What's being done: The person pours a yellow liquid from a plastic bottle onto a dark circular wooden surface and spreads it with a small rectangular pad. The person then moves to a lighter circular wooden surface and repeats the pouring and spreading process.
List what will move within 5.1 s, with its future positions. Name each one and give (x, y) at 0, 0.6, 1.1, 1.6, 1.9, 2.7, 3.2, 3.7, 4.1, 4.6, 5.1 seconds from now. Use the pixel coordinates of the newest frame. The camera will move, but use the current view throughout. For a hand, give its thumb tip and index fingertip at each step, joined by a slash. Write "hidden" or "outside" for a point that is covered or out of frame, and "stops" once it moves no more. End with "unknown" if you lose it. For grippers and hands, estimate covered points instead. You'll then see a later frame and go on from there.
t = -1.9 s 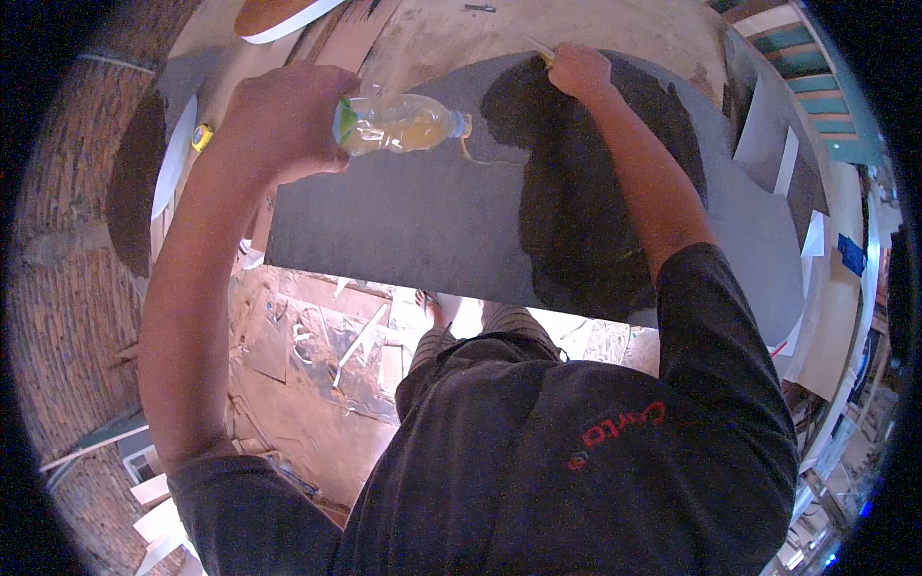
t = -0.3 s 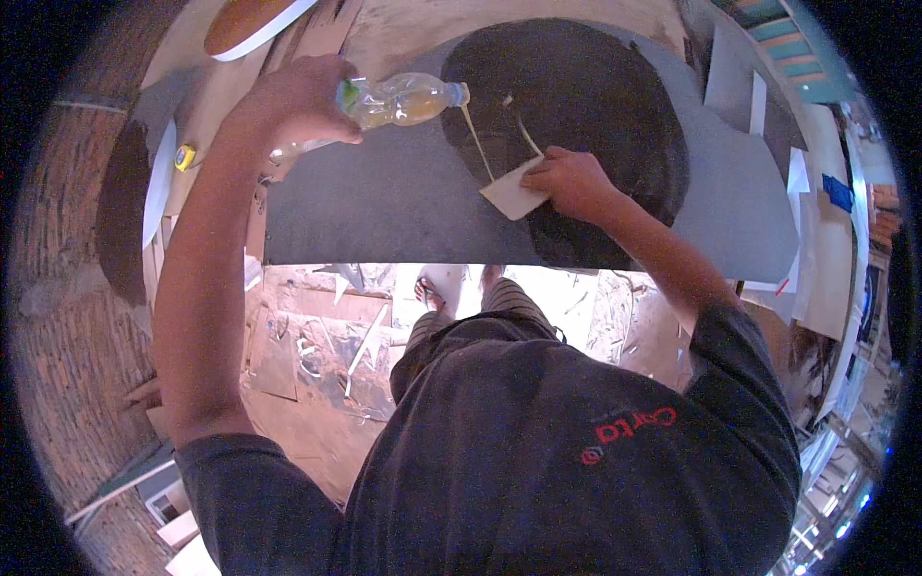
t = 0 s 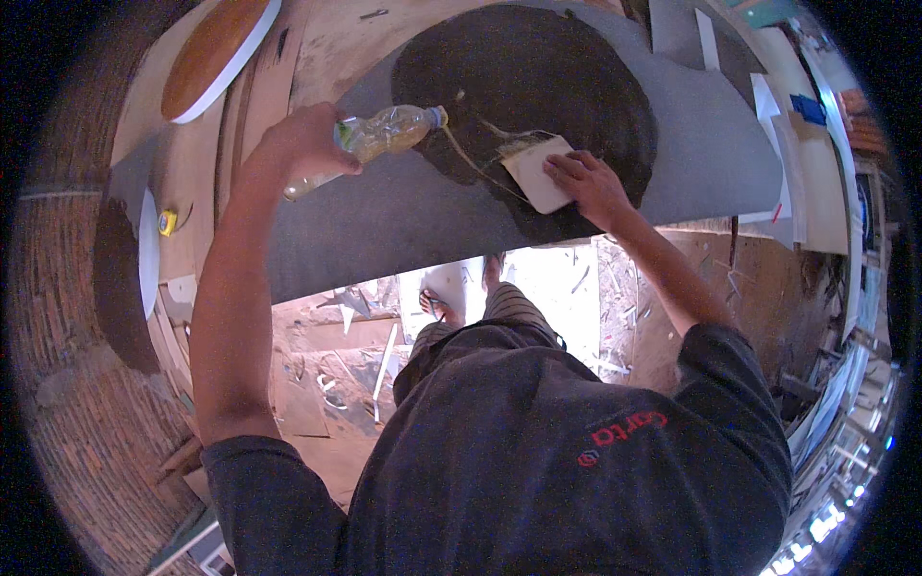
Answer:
clear plastic bottle of yellow liquid: (366, 140) (380, 132) (397, 92) (338, 176) (349, 255) (372, 358) (371, 335) (346, 318) (333, 323) (291, 305) (294, 338)
small rectangular spreader pad: (542, 174) (528, 128) (520, 132) (486, 96) (439, 108) (434, 106) (544, 193) (484, 115) (479, 146) (515, 152) (440, 86)
left hand: (347, 173)/(336, 124) (371, 163)/(359, 116) (400, 120)/(370, 79) (359, 213)/(305, 181) (381, 284)/(336, 264) (399, 377)/(356, 365) (398, 357)/(359, 342) (379, 337)/(338, 324) (364, 342)/(326, 331) (316, 332)/(281, 312) (322, 357)/(288, 343)
right hand: (577, 184)/(549, 162) (569, 140)/(539, 117) (558, 136)/(528, 120) (522, 102)/(512, 94) (474, 124)/(477, 118) (457, 95)/(443, 90) (572, 176)/(546, 182) (522, 111)/(512, 102) (508, 162)/(516, 156) (528, 162)/(538, 157) (471, 86)/(470, 76)

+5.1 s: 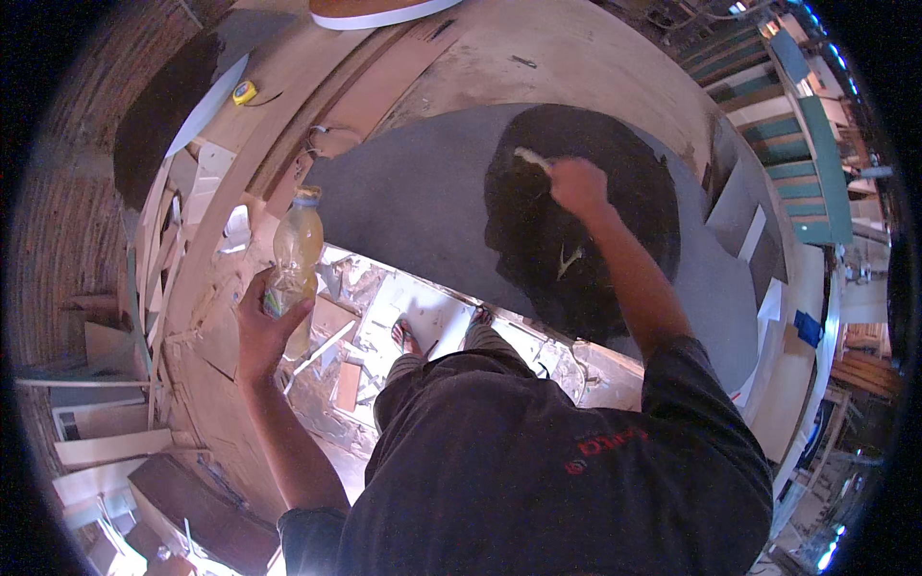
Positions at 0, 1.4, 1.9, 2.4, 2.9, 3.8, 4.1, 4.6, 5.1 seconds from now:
clear plastic bottle of yellow liquid: (297, 269) (280, 271) (292, 261) (339, 286) (377, 304) (349, 275) (373, 252) (408, 273) (406, 309)
small rectangular spreader pad: (533, 160) (526, 155) (549, 286) (580, 335) (561, 273) (577, 321) (698, 265) (618, 139) (580, 127)
left hand: (311, 302)/(287, 270) (291, 304)/(267, 272) (299, 298)/(280, 263) (354, 324)/(320, 287) (394, 343)/(357, 307) (360, 315)/(340, 273) (380, 294)/(354, 252) (426, 312)/(384, 276) (436, 346)/(378, 315)
right hand: (555, 175)/(559, 168) (550, 169)/(547, 162) (587, 290)/(560, 280) (604, 330)/(589, 322) (584, 276)/(579, 265) (594, 335)/(594, 327) (698, 272)/(694, 263) (641, 154)/(632, 144) (609, 125)/(591, 119)

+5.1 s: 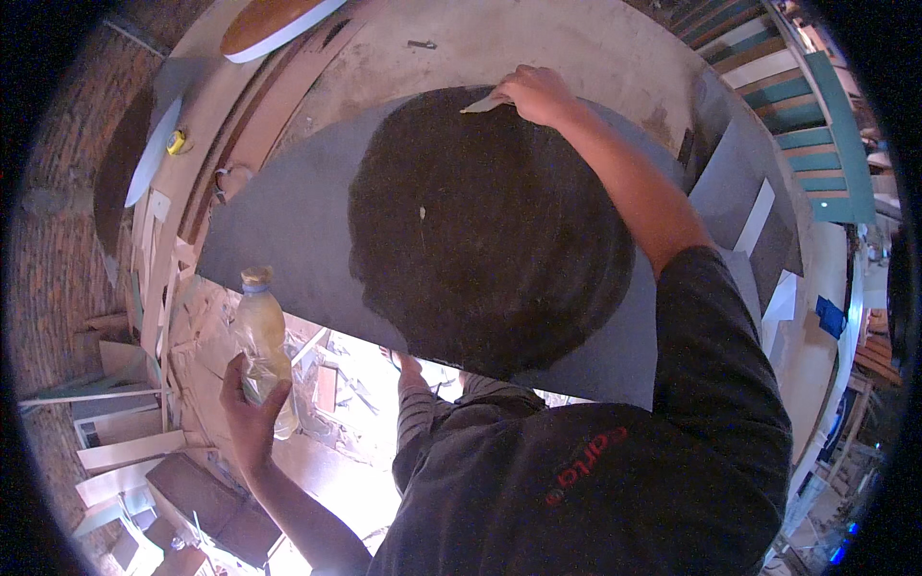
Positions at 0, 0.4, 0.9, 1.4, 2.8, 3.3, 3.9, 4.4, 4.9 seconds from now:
clear plastic bottle of yellow liquid: (262, 348) (271, 338) (274, 320) (275, 273) (238, 286) (228, 291) (228, 298) (239, 313) (238, 284)
small rectangular spreader pad: (487, 104) (549, 116) (595, 157) (611, 226) (465, 337) (483, 359) (586, 161) (589, 160) (577, 279)
left hand: (286, 383)/(244, 354) (292, 377)/(249, 347) (294, 362)/(256, 325) (288, 318)/(253, 270) (242, 327)/(228, 278) (235, 332)/(219, 288) (240, 339)/(215, 296) (253, 349)/(225, 312) (246, 326)/(226, 279)
right hand: (523, 94)/(501, 92) (585, 105)/(561, 106) (638, 158)/(613, 151) (650, 242)/(626, 227) (475, 373)/(480, 364) (489, 387)/(493, 369) (604, 189)/(602, 172) (616, 175)/(613, 163) (602, 304)/(598, 290)

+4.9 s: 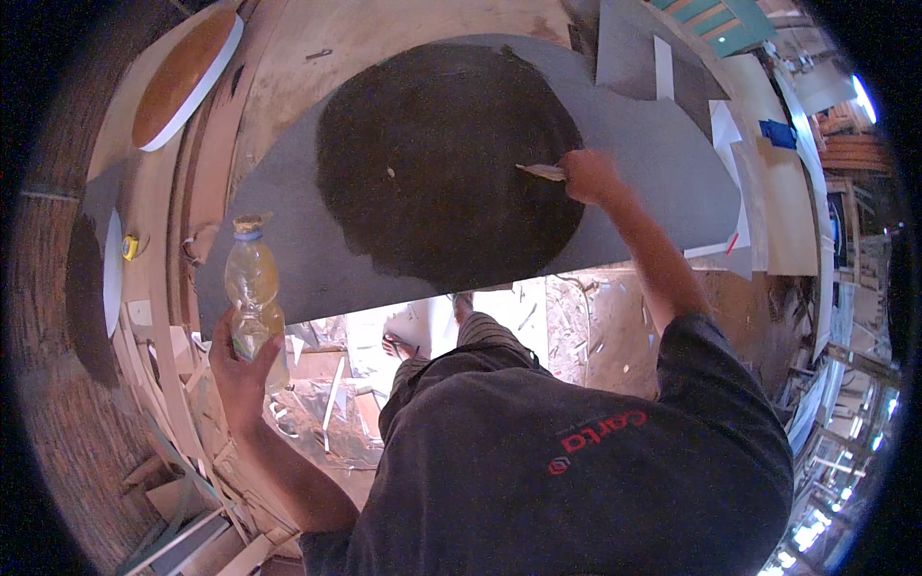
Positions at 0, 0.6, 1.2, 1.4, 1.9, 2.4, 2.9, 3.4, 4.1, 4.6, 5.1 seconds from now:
clear plastic bottle of yellow liquid: (254, 300) (230, 324) (225, 336) (225, 340) (226, 346) (234, 335) (225, 320) (221, 333) (218, 337) (225, 330) (226, 327)
small rectangular spreader pad: (543, 171) (477, 231) (457, 316) (518, 223) (459, 78) (471, 65) (445, 191) (438, 281) (479, 116) (424, 78) (406, 102)
left hand: (278, 334)/(240, 304) (248, 362)/(221, 327) (245, 373)/(218, 342) (244, 376)/(216, 346) (250, 371)/(217, 352) (258, 362)/(221, 342) (248, 354)/(214, 324) (242, 370)/(211, 334) (239, 369)/(204, 341) (250, 361)/(213, 340) (250, 358)/(212, 333)
right hand: (575, 179)/(565, 171) (497, 259)/(497, 247) (480, 323)/(479, 314) (518, 236)/(519, 220) (482, 89)/(475, 79) (492, 74)/(495, 68) (487, 201)/(472, 192) (477, 292)/(458, 282) (485, 130)/(485, 123) (450, 83)/(453, 79) (426, 107)/(430, 99)

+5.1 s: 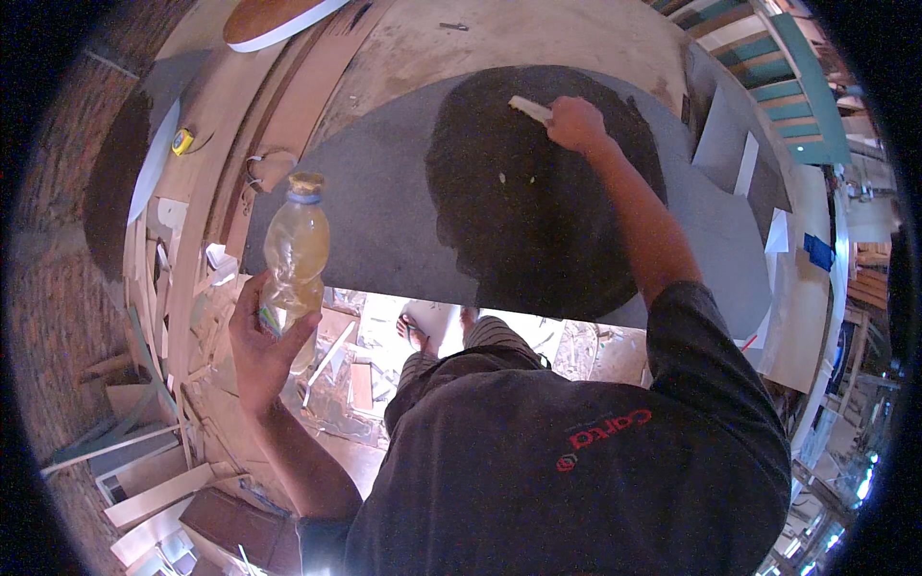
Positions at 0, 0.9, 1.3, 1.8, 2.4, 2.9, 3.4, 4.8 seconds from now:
clear plastic bottle of yellow liquid: (295, 271) (277, 304) (277, 307) (283, 299) (292, 288) (304, 291) (297, 291) (295, 323)
small rectangular spreader pad: (532, 109) (500, 276) (499, 295) (522, 322) (579, 123) (530, 151) (592, 129) (596, 156)
large dark grey laminate sheet: (533, 192) (533, 192) (533, 192) (533, 192) (533, 192) (533, 192) (533, 192) (543, 223)
left hand: (316, 314)/(274, 271) (292, 354)/(259, 302) (291, 354)/(260, 301) (297, 346)/(265, 298) (315, 333)/(273, 291) (328, 332)/(284, 294) (318, 331)/(278, 293) (310, 355)/(295, 320)
right hand: (549, 124)/(555, 117) (535, 288)/(522, 278) (535, 309)/(522, 297) (548, 329)/(548, 323) (591, 141)/(589, 131) (560, 158)/(551, 147) (597, 143)/(607, 142) (601, 180)/(609, 178)

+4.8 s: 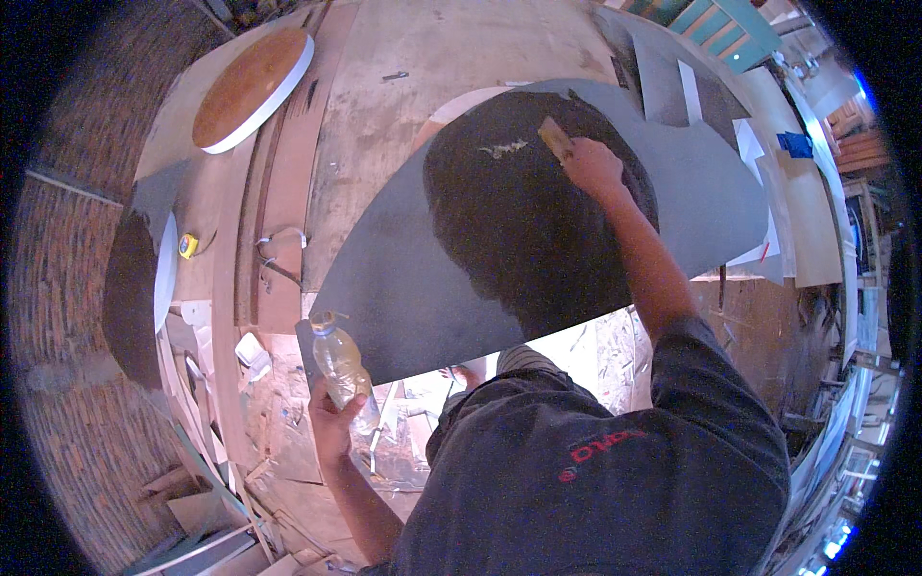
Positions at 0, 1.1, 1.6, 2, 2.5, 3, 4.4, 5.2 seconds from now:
clear plastic bottle of yellow liquid: (343, 372) (368, 356) (371, 352) (369, 350) (370, 349) (366, 328) (351, 233) outside
small rectangular spreader pad: (556, 140) (463, 154) (455, 173) (452, 190) (505, 134) (651, 256) (720, 266) (720, 210)
large dark grey laminate sheet: (533, 213) (529, 217) (521, 221) (522, 222) (519, 220) (539, 213) (599, 185) (599, 106)
left hand: (365, 396)/(342, 370) (390, 375)/(371, 358) (394, 375)/(372, 354) (394, 374)/(372, 351) (392, 375)/(372, 352) (385, 355)/(364, 329) (368, 265)/(344, 244) (465, 3)/(445, 2)
right hand: (568, 158)/(575, 154) (482, 166)/(486, 160) (471, 183)/(480, 176) (468, 200)/(477, 191) (518, 144)/(509, 136) (661, 260)/(643, 254) (720, 275)/(723, 269) (721, 221)/(714, 211)

